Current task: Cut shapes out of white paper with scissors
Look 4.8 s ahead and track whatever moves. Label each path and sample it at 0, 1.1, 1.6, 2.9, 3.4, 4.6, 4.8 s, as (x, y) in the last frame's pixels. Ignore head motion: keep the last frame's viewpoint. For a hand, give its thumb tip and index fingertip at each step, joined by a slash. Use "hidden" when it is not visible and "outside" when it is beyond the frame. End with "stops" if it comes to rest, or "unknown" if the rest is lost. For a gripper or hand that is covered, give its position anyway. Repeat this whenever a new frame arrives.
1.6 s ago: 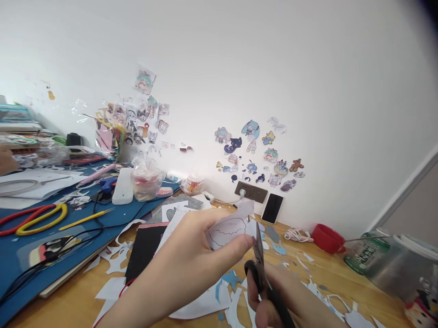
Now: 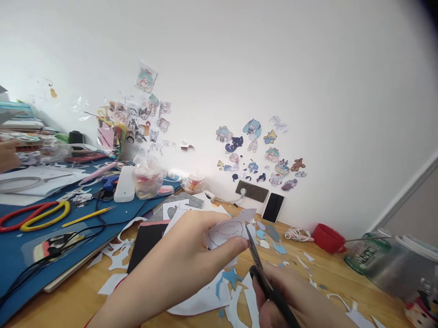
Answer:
black-handled scissors: (260, 270) (261, 242) (288, 230) (205, 229) (210, 222) (297, 217) (263, 233)
white paper piece with drawn outline: (229, 230) (233, 206) (237, 208) (190, 176) (199, 176) (245, 207) (224, 192)
left hand: (247, 232)/(251, 250) (249, 210)/(236, 223) (252, 211)/(250, 216) (187, 170)/(187, 185) (202, 174)/(196, 185) (254, 206)/(251, 217) (234, 193)/(229, 210)
right hand: (249, 318)/(262, 313) (243, 254)/(256, 255) (258, 228)/(269, 234) (200, 233)/(203, 234) (206, 225)/(208, 225) (262, 213)/(275, 215) (248, 247)/(243, 246)

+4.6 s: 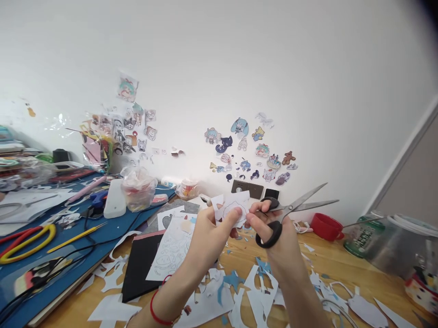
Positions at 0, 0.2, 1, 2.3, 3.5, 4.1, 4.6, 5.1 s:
black-handled scissors: (284, 212) (251, 233) (230, 241) (243, 249) (243, 250) (241, 246) (242, 249) (242, 251)
white paper piece with drawn outline: (233, 209) (208, 196) (215, 205) (225, 224) (226, 225) (223, 227) (224, 228) (225, 231)
left hand: (241, 206)/(240, 218) (218, 196)/(215, 214) (218, 202)/(221, 212) (231, 217)/(230, 242) (231, 219)/(221, 257) (225, 223)/(229, 249) (225, 227)/(228, 251) (224, 232)/(227, 256)
right hand: (249, 213)/(263, 212) (235, 250)/(234, 249) (218, 265)/(208, 265) (222, 280)/(214, 270) (217, 284)/(227, 287) (210, 276)/(216, 271) (208, 281)/(225, 277) (210, 288)/(228, 276)

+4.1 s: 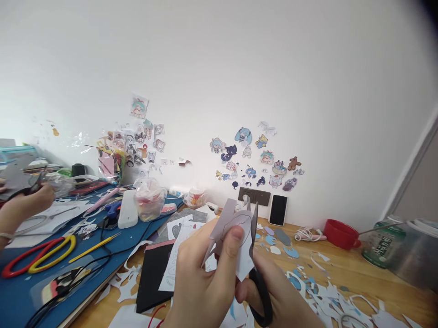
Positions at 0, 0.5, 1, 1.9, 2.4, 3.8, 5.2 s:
black-handled scissors: (252, 252) (253, 255) (253, 258) (257, 264) (258, 268) (255, 269) (252, 271)
white paper piece with drawn outline: (234, 234) (235, 235) (236, 237) (231, 232) (233, 239) (226, 251) (223, 238)
left hand: (236, 230)/(241, 254) (236, 234)/(240, 256) (235, 238)/(239, 261) (237, 232)/(243, 255) (240, 237)/(250, 256) (270, 299)/(237, 300) (224, 242)/(228, 264)
right hand: (224, 280)/(229, 277) (224, 284)/(239, 283) (225, 291)/(241, 282) (233, 320)/(235, 284) unknown

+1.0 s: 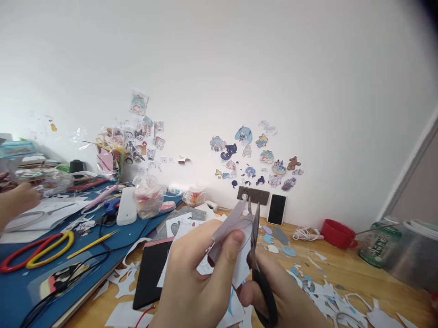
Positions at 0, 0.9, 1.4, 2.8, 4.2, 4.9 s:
black-handled scissors: (253, 255) (256, 262) (258, 264) (254, 266) (251, 268) (253, 270)
white paper piece with drawn outline: (235, 235) (231, 230) (233, 236) (226, 248) (222, 235) (226, 242)
left hand: (235, 236)/(238, 258) (237, 229)/(243, 252) (240, 234)/(249, 253) (270, 296)/(236, 297) (224, 239)/(228, 262) (230, 243)/(229, 278)
right hand: (225, 287)/(240, 279) (232, 316)/(234, 281) unknown

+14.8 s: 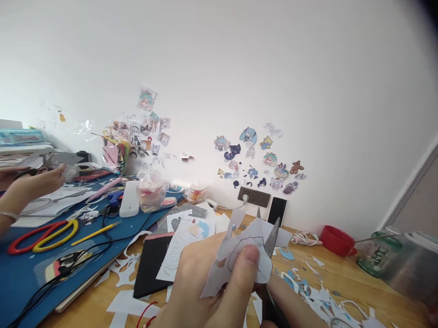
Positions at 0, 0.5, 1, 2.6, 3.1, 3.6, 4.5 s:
white paper piece with drawn outline: (241, 252) (240, 252) (236, 249) (246, 256) (240, 254) (233, 253) (232, 258)
left hand: (248, 250)/(251, 292) (247, 248)/(251, 293) (244, 243)/(239, 283) (255, 253)/(257, 278) (249, 248)/(249, 284) (239, 248)/(229, 305) (240, 251)/(236, 306)

